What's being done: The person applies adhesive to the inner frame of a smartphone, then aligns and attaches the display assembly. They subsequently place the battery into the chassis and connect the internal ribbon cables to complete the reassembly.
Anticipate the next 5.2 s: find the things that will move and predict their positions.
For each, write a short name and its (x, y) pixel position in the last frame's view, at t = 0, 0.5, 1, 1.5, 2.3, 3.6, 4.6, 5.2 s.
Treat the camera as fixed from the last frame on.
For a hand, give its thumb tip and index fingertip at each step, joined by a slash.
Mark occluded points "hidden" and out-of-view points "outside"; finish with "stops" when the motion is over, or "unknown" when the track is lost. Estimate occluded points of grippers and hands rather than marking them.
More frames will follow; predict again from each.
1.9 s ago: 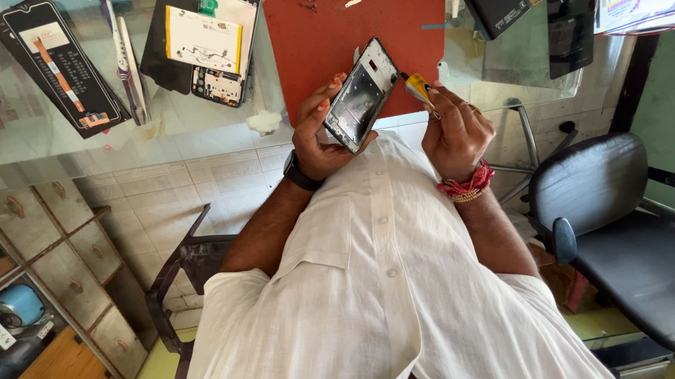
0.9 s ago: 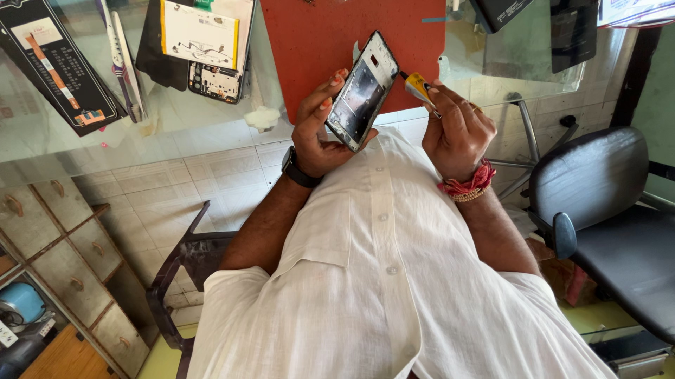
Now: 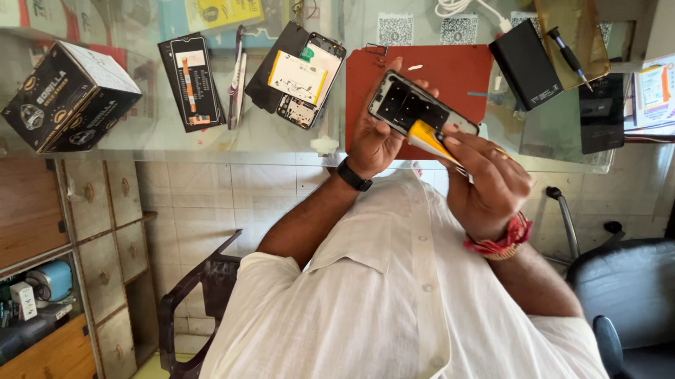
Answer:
smartphone inner frame: (422, 114) (407, 116) stops
yellow adhesive tube: (431, 141) (400, 109) (398, 100) (401, 99) (404, 99) (411, 95) (418, 91) (420, 90)
left hand: (382, 128)/(397, 62) (360, 92)/(412, 69) (363, 88)/(409, 60) (364, 86)/(411, 58) (367, 86)/(414, 56) stops
right hand: (451, 148)/(453, 141) (419, 114)/(417, 109) (416, 105)/(413, 99) (415, 106)/(415, 101) (422, 104)/(419, 99) (436, 101)/(426, 96) (436, 98)/(433, 93) (436, 98)/(436, 94)

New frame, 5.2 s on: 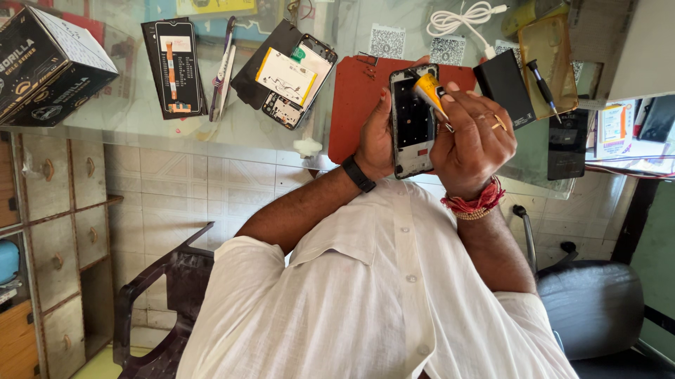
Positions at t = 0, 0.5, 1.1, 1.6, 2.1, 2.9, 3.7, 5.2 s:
yellow adhesive tube: (431, 94) (426, 96) (422, 96) (421, 97) (421, 95) (419, 101) (417, 104) (412, 109)
right hand: (445, 103)/(447, 99) (445, 102)/(446, 98) (439, 102)/(440, 98) (437, 103)/(438, 100) (436, 103)/(438, 100) (438, 105)/(435, 105) (438, 109)/(433, 108) (436, 118)/(427, 115)

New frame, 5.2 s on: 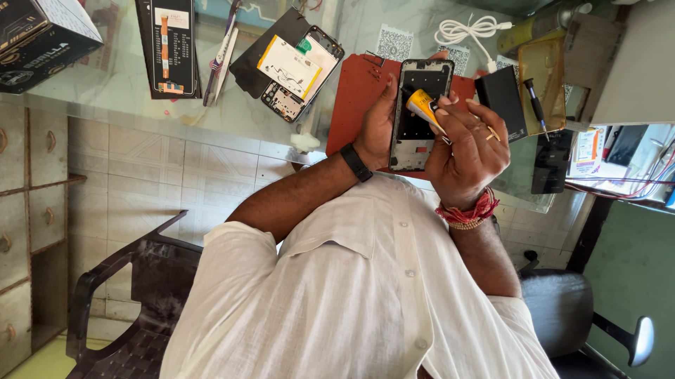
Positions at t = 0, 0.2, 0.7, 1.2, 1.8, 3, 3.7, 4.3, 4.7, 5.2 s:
yellow adhesive tube: (424, 108) (426, 107) (424, 111) (423, 114) (423, 115) (421, 122) (418, 126) (417, 129) stops
right hand: (447, 119)/(440, 115) (446, 117)/(442, 113) (449, 121)/(439, 118) (450, 124)/(439, 120) (450, 128)/(439, 122) (448, 132)/(437, 128) (450, 137)/(433, 131) (448, 139)/(430, 132) (445, 141)/(430, 135) (444, 141)/(429, 138)

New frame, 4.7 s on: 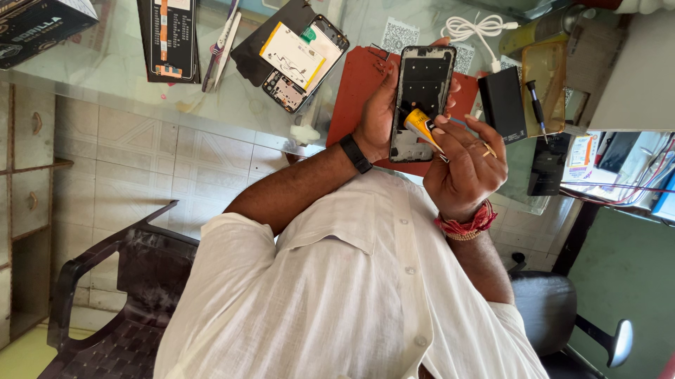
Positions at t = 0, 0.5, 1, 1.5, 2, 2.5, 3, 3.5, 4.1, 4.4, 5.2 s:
smartphone inner frame: (422, 103) (422, 102) (420, 99) (418, 98) (417, 98) (417, 97) (416, 97) (417, 95) (415, 93) stops
yellow adhesive tube: (422, 127) (420, 129) (419, 130) (417, 131) (415, 135) (414, 137) (414, 139) (414, 140) (413, 142) stops
left hand: (386, 61)/(442, 43) (384, 60)/(440, 44) (385, 56)/(439, 41) (381, 59)/(437, 47) (382, 59)/(438, 58) (382, 58)/(436, 58) (382, 58)/(436, 53) (379, 56)/(431, 46) (381, 54)/(435, 44) (381, 55)/(430, 32) (378, 52)/(427, 36)
right hand: (451, 139)/(437, 132) (450, 139)/(435, 134) (451, 141)/(434, 136) (445, 140)/(432, 138) (445, 144)/(429, 142) (447, 148)/(429, 143) (442, 143)/(427, 145) (444, 147)/(427, 147) stops

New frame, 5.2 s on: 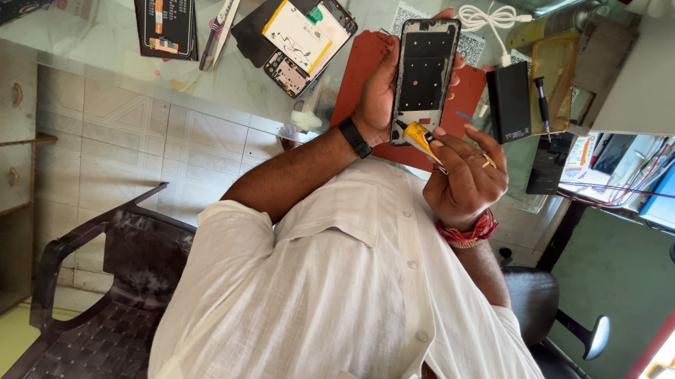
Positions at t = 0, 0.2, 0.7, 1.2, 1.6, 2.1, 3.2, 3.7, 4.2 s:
smartphone inner frame: (425, 81) (424, 81) (423, 80) (422, 78) (421, 77) (421, 77) (416, 74) stops
yellow adhesive tube: (420, 139) (419, 140) (417, 142) (416, 144) (416, 145) (415, 147) (411, 152) stops
left hand: (392, 39)/(443, 25) (387, 38)/(443, 23) (386, 38)/(440, 23) (385, 40)/(441, 21) (386, 39)/(440, 31) (385, 39)/(441, 41) (381, 37)/(439, 34) (380, 37)/(436, 34) (376, 38)/(433, 35)
right hand: (451, 145)/(435, 146) (451, 148)/(434, 147) (449, 152)/(432, 149) (445, 152)/(431, 150) (447, 153)/(431, 152) (449, 156)/(430, 153) (445, 162)/(426, 157) stops

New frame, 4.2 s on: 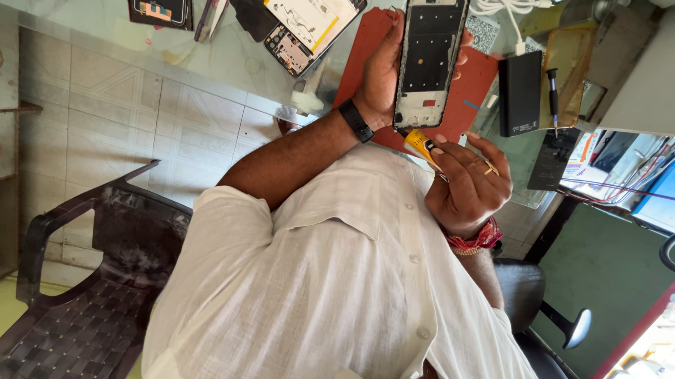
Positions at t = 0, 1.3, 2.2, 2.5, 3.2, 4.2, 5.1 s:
smartphone inner frame: (430, 59) (422, 57) (419, 58) (420, 58) (417, 57) (414, 66) (402, 64)
yellow adhesive tube: (422, 146) (432, 148) (435, 143) (434, 144) (435, 141) (623, 111) (491, 126)
left hand: (394, 18)/(455, 17) (386, 15)/(444, 18) (381, 18)/(439, 19) (382, 20)/(438, 19) (382, 19)/(436, 19) (383, 29)/(421, 20) (393, 65)/(366, 11)
right hand: (454, 157)/(436, 154) (465, 158)/(446, 155) (465, 156)/(447, 151) (465, 156)/(447, 151) (462, 152)/(448, 148) (622, 134)/(632, 110) (495, 135)/(502, 119)

